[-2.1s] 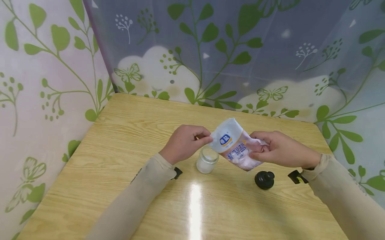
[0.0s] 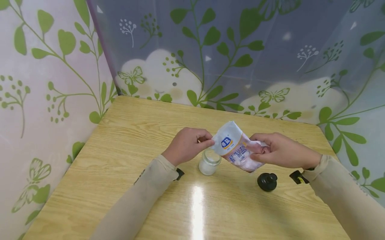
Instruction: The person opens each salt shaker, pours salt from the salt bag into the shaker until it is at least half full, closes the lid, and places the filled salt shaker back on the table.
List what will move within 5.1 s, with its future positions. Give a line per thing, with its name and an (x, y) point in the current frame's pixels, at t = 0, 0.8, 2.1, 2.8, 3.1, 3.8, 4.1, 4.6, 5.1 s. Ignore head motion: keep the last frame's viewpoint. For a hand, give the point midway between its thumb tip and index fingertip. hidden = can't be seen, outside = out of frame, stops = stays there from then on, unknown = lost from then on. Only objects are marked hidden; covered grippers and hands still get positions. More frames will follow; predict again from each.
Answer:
white and pink plastic salt bag: (239, 148) (238, 147) (238, 148) (239, 151) (239, 153) (238, 153) (238, 152) (237, 154) (238, 156)

